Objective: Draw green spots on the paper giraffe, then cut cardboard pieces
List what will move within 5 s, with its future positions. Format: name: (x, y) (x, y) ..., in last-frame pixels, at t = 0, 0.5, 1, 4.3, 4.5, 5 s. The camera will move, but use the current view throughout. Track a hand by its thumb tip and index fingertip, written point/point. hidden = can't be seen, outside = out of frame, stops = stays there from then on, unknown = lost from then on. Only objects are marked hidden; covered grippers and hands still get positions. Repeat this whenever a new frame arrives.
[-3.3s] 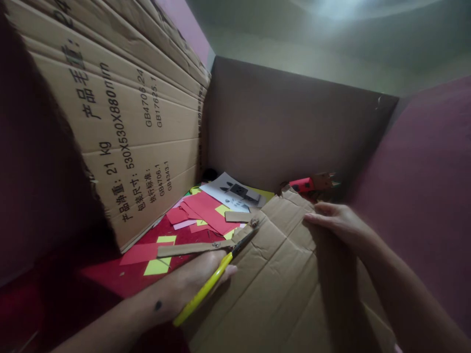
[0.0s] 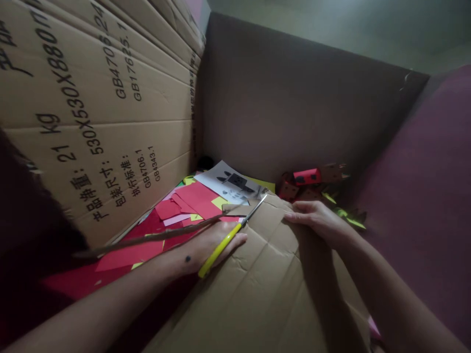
scissors with yellow and red handles: (235, 230) (232, 215) (227, 217) (192, 220) (183, 217) (183, 217)
large cardboard sheet: (272, 284) (264, 274) (261, 277) (292, 300) (290, 288) (278, 241)
left hand: (249, 234)/(235, 244) (245, 222)/(235, 229) (240, 225)/(231, 233) (199, 218)/(198, 215) (238, 239)/(237, 245) (227, 192)/(232, 191)
right hand: (283, 216)/(292, 220) (272, 210)/(282, 215) (266, 212)/(274, 218) (278, 215)/(285, 217) (274, 213)/(284, 216) (304, 255)/(299, 272)

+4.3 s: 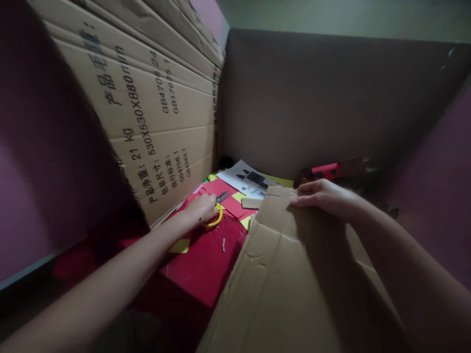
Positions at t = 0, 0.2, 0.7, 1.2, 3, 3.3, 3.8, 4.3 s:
scissors with yellow and red handles: (216, 208) (207, 204) stops
large cardboard sheet: (302, 275) (300, 266) (291, 227) (293, 215) hidden (251, 163) (266, 172) (271, 176)
small rectangular cardboard piece: hidden hidden hidden hidden (296, 251) (304, 228) (287, 224) (283, 229)
left hand: (221, 207)/(220, 205) (254, 223)/(253, 229) (244, 184)/(248, 183) (248, 188)/(247, 185) unknown
right hand: (290, 202)/(296, 205) (286, 201)/(296, 205) (304, 224)/(303, 242) (310, 249)/(308, 255) (300, 233)/(302, 230) (319, 221)/(321, 222) (302, 220)/(305, 224) (298, 222)/(297, 227)

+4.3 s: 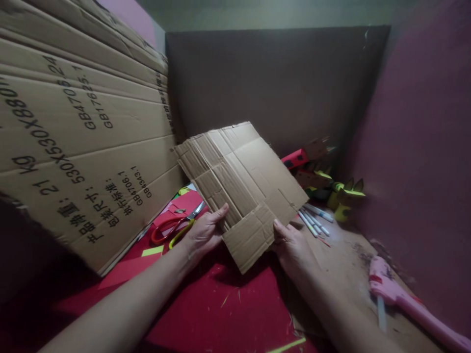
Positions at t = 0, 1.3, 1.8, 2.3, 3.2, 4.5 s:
large cardboard sheet: (239, 176) hidden (239, 206) (251, 187) (255, 190) (271, 199)
small rectangular cardboard piece: (261, 230) (289, 221) (286, 226) (292, 218) (285, 220) (281, 218)
right hand: (273, 220)/(276, 225) (302, 205)/(301, 212) (297, 206)/(299, 208) (306, 203)/(313, 209) (297, 209)/(300, 213) (289, 204)/(289, 202)

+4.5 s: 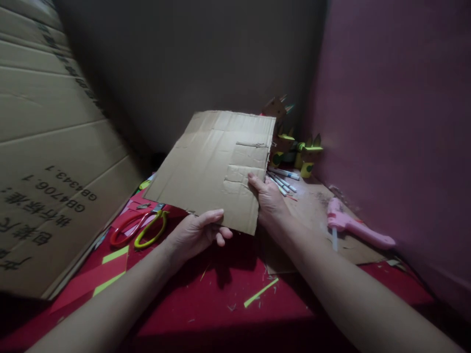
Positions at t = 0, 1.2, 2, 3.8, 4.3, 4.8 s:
scissors with yellow and red handles: (144, 226) (144, 226) (144, 226) (126, 211) (106, 203) (188, 237)
large cardboard sheet: (215, 167) (195, 199) (166, 216) stops
small rectangular cardboard piece: (244, 186) (233, 209) (187, 170) (241, 195) (252, 190) (272, 186)
right hand: (249, 171)/(249, 169) (233, 197)/(232, 191) (242, 184)/(244, 179) (218, 213)/(215, 211) (223, 204)/(219, 203) (240, 183)/(229, 189)

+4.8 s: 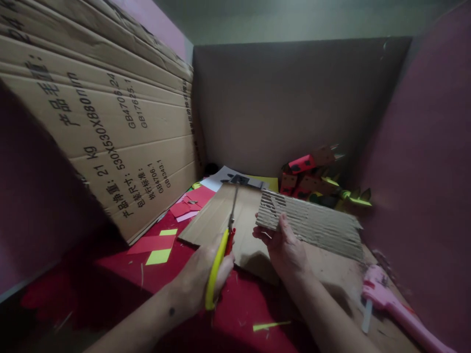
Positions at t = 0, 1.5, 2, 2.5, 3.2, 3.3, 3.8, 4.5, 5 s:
scissors with yellow and red handles: (225, 240) (248, 242) (247, 242) (246, 241) (226, 247) (228, 248) (240, 261) (243, 251) (241, 248)
small rectangular cardboard piece: (309, 225) (306, 225) (303, 226) (300, 226) (304, 224) (305, 225) (306, 224) (303, 226) (300, 227)
left hand: (232, 255)/(232, 254) (246, 260)/(245, 259) (242, 256)/(245, 257) (243, 255)/(242, 254) (224, 262)/(224, 265) (223, 265)/(223, 270) (233, 277)/(234, 278) (235, 268)/(237, 261) (236, 258)/(237, 255)
right hand: (280, 212)/(268, 213) (276, 214)/(269, 212) (273, 217)/(268, 215) (271, 217)/(264, 215) (279, 212)/(269, 210) (280, 212)/(269, 210) (282, 210)/(274, 213) (278, 213)/(268, 219) (273, 216)/(267, 220)

